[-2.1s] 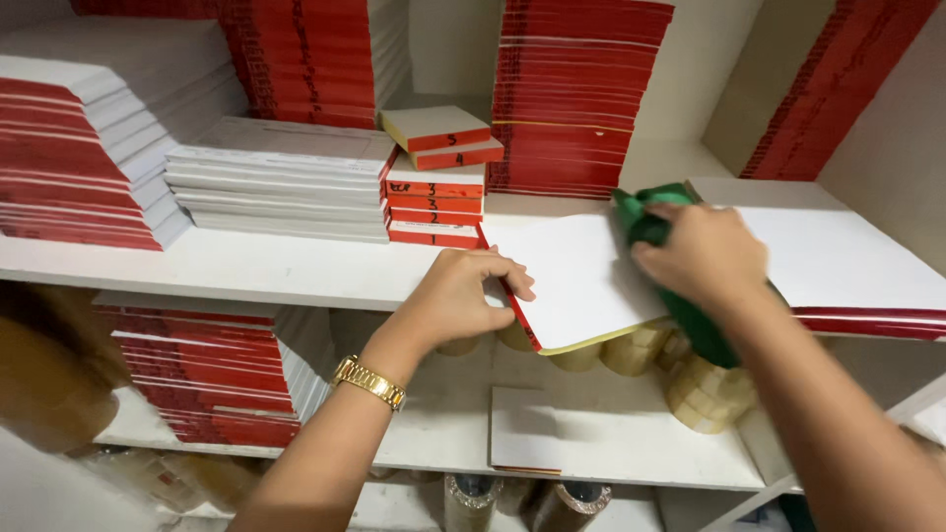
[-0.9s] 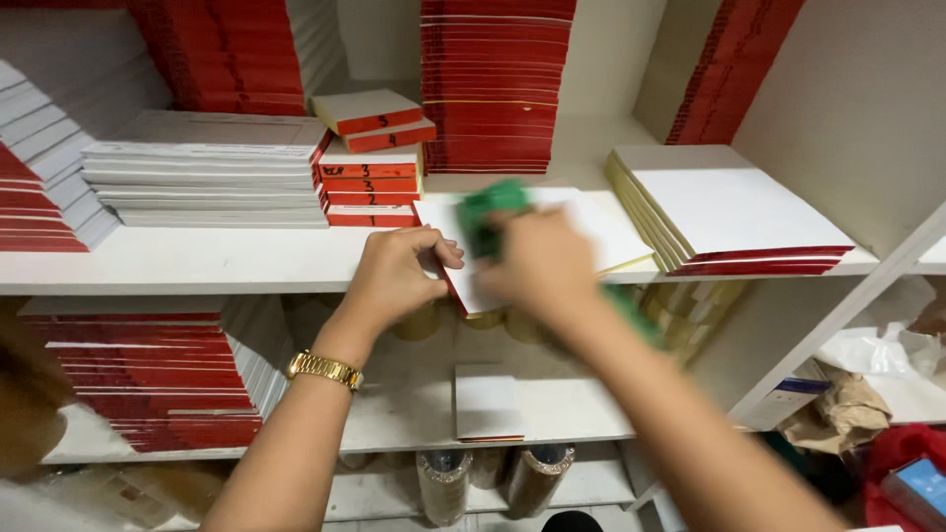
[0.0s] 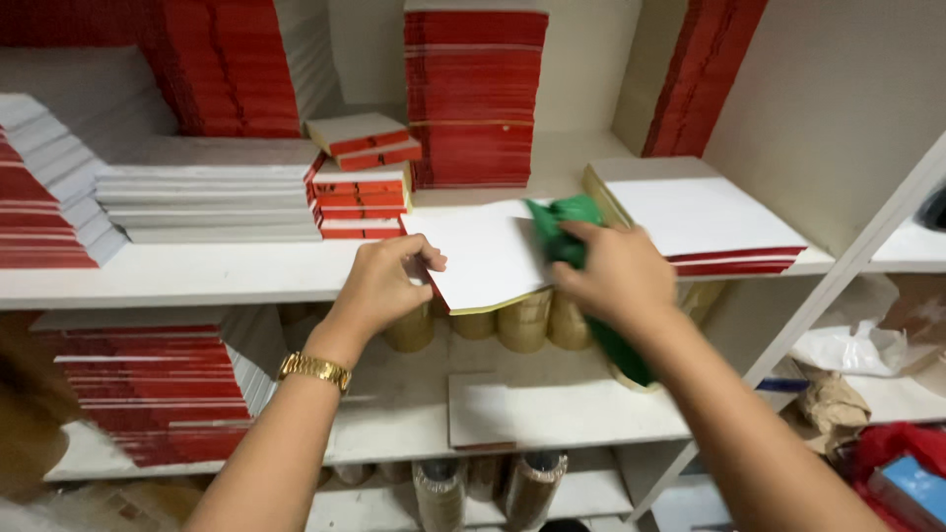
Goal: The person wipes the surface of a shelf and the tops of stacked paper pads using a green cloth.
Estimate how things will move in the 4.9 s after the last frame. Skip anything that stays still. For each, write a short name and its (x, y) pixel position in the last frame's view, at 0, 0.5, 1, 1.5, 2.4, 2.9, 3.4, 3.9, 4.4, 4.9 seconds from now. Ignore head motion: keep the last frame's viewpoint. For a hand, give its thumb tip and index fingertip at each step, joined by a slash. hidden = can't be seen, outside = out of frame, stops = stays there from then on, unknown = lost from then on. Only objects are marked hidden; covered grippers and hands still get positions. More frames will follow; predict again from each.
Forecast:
green cloth: (579, 266) (693, 218) (548, 226) (549, 225) (653, 261) (802, 277) (809, 255) (709, 216) (469, 246) (465, 249)
white paper pad with red spine: (495, 254) (495, 100) (468, 5) stops
white and yellow paper pad with red spine: (695, 207) (695, 207) (695, 207) (695, 207) (695, 207) (696, 211) (682, 216) (555, 238) (538, 248) (525, 248)
left hand: (434, 300)/(444, 276) (424, 53)/(398, 81) outside/(412, 36) (536, 63)/outside (549, 115)/(547, 79) (680, 277)/(699, 238) (595, 220)/(619, 218) (473, 236)/(473, 206) (435, 234)/(431, 238) (414, 234)/(420, 249)
right hand: (561, 276)/(564, 239) (721, 219)/(745, 168) (538, 240)/(539, 203) (539, 244)/(541, 203) (650, 265)/(662, 211) (795, 268)/(815, 219) (805, 251)/(832, 189) (699, 214)/(713, 151) (446, 250)/(449, 210) (428, 252)/(434, 219)

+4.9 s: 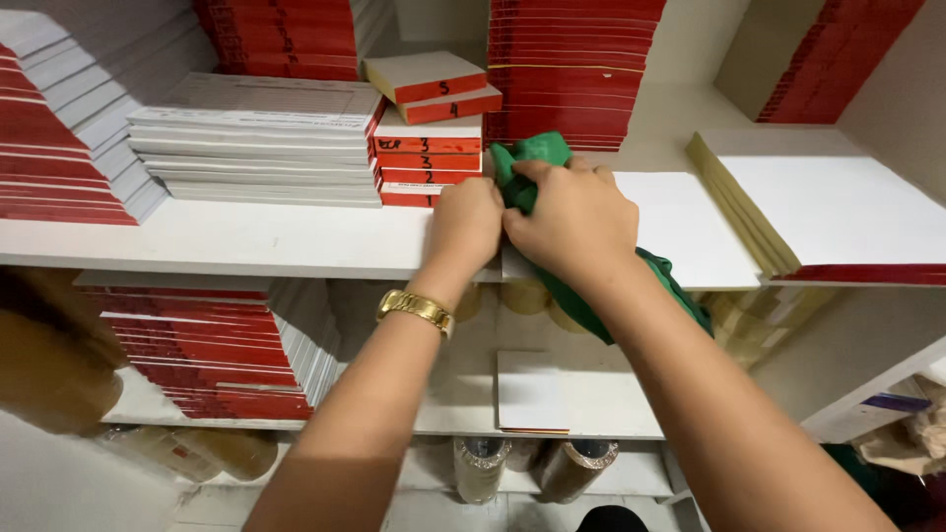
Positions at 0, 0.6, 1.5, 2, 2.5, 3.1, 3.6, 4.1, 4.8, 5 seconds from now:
green cloth: (554, 222) (558, 221) (699, 227) (651, 254) (583, 272) (597, 239) (649, 279) (919, 179) (570, 262) (692, 239)
white and yellow paper pad with red spine: (643, 229) (649, 227) (600, 233) (591, 226) (625, 223) (613, 226) (597, 207) (665, 214) (635, 239) (598, 244)
left hand: (493, 199)/(495, 217) (498, 206)/(496, 221) (504, 200)/(497, 218) (502, 204)/(500, 212) (501, 205)/(499, 214) (499, 205)/(494, 213) (535, 198)/(514, 158) (492, 237)/(543, 222) (486, 277)/(527, 268) (488, 275)/(507, 280)
right hand: (512, 223)/(517, 183) (520, 220)/(519, 178) (676, 208)/(667, 169) (626, 254)/(628, 212) (559, 278)/(560, 228) (571, 239)/(568, 205) (631, 297)/(627, 234) (926, 164)/outside (553, 263)/(543, 206) (653, 225)/(658, 193)

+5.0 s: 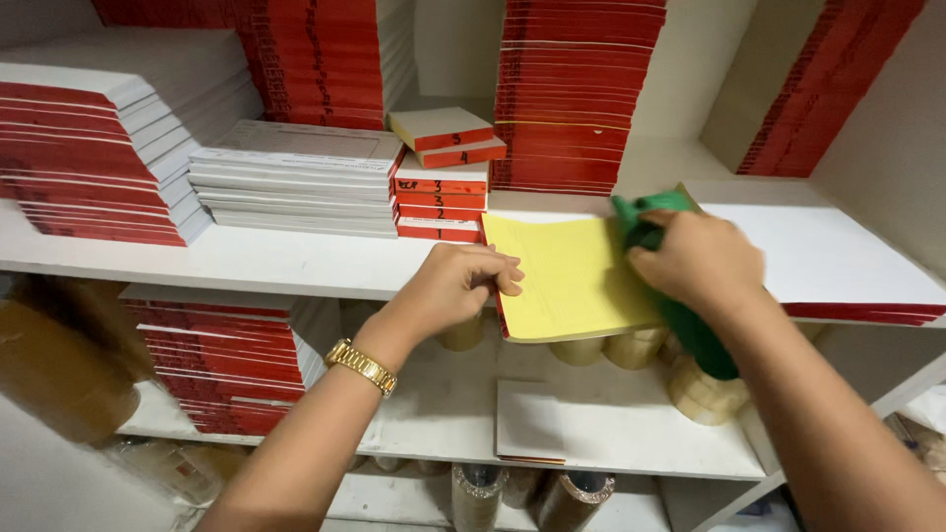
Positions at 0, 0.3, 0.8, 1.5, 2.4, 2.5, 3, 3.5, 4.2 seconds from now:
green cloth: (668, 273) (549, 272) (593, 264) (554, 302) (717, 327) (754, 314) (646, 268) (630, 249) (615, 244)
white and yellow paper pad with red spine: (584, 275) (610, 273) (572, 276) (609, 268) (597, 242) (594, 210) outside outside outside
left hand: (489, 300)/(506, 304) (491, 292)/(504, 208) (513, 291)/(510, 207) (502, 290)/(503, 248) (505, 235)/(531, 230) (516, 183)/(561, 175) outside outside/(573, 87) outside
right hand: (634, 260)/(639, 234) (517, 287)/(514, 247) (569, 273)/(570, 241) (530, 325)/(527, 277) (688, 321)/(676, 266) (723, 296)/(721, 241) (634, 261)/(622, 217) (613, 265)/(608, 222) (602, 277)/(598, 226)

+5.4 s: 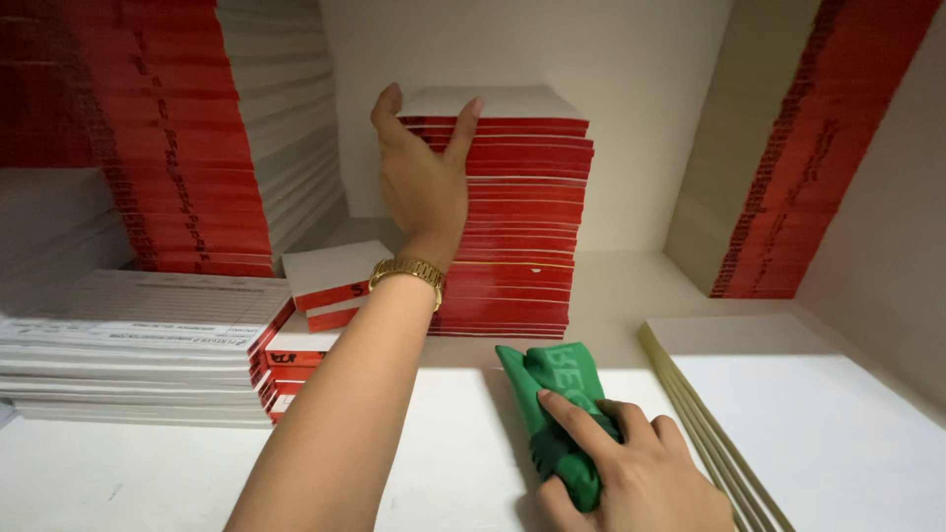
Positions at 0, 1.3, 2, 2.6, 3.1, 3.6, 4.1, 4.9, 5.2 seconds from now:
green cloth: (565, 429) hidden outside (509, 461) (486, 447) (482, 465) (576, 490) (729, 480) (847, 497)
white and yellow paper pad with red spine: (492, 103) (511, 100) stops
white paper pad with red spine: (813, 429) (824, 416) (665, 436) (575, 454) (587, 450) (584, 443) (541, 439) (561, 353) (555, 439)
left hand: (480, 113)/(392, 95) (835, 494)/(774, 411) (526, 461)/(564, 436) (428, 425)/(419, 428) (425, 432)/(420, 391) (424, 431)/(424, 402) (420, 432)/(421, 404) (503, 414)/(516, 326) (409, 452)/(465, 446)

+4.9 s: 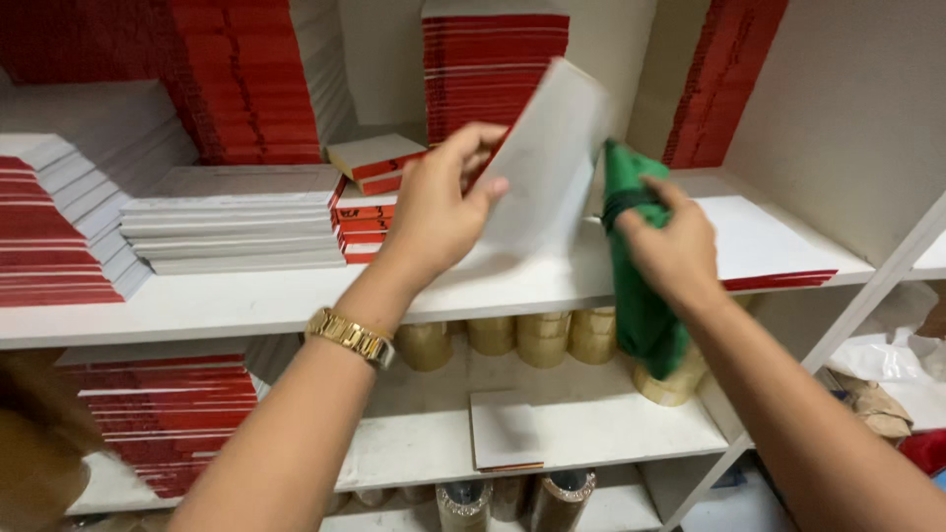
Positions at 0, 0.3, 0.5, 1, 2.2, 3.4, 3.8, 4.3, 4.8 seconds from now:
green cloth: (643, 251) (696, 230) (658, 230) (599, 253) (618, 264) (617, 274) (626, 219) (619, 227) (543, 233)
white paper pad with red spine: (540, 174) (542, 241) (547, 262) (517, 260) (503, 262) (521, 269) (569, 224) outside outside
left hand: (509, 195)/(514, 142) (448, 245)/(484, 235) (446, 281)/(473, 282) (456, 278)/(469, 277) (444, 286)/(433, 202) (454, 292)/(480, 244) (481, 259)/(499, 210) outside (434, 16)/(404, 37)
right hand: (626, 231)/(643, 194) (700, 192)/(704, 155) (639, 210)/(649, 159) (563, 254)/(566, 227) (589, 259)/(594, 232) (584, 277)/(594, 241) (618, 222)/(634, 173) (619, 223)/(640, 177) (545, 258)/(546, 221)

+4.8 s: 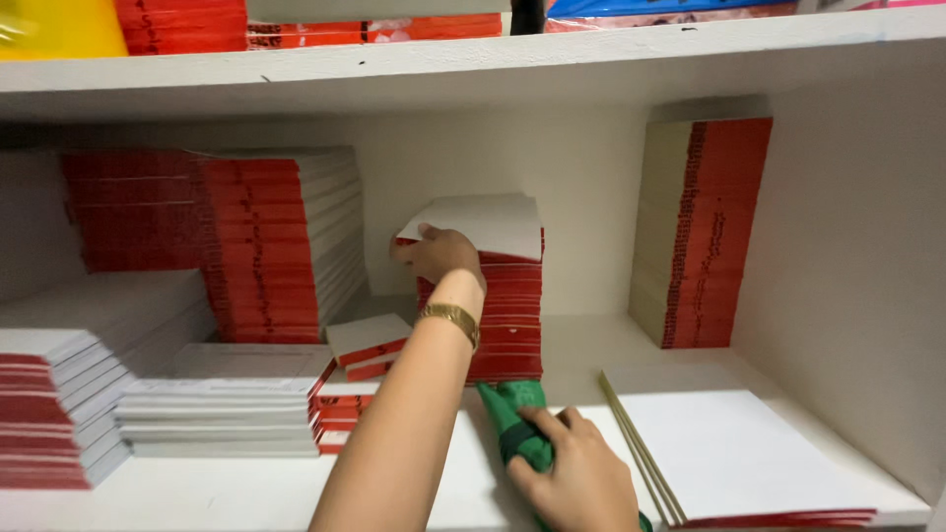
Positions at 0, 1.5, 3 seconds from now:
green cloth: (520, 436) (528, 450) outside
left hand: (419, 238)/(396, 250) (529, 230)/(510, 216) (738, 527)/(716, 520)
right hand: (520, 468)/(526, 419) (522, 494)/(527, 430) outside/(914, 491)

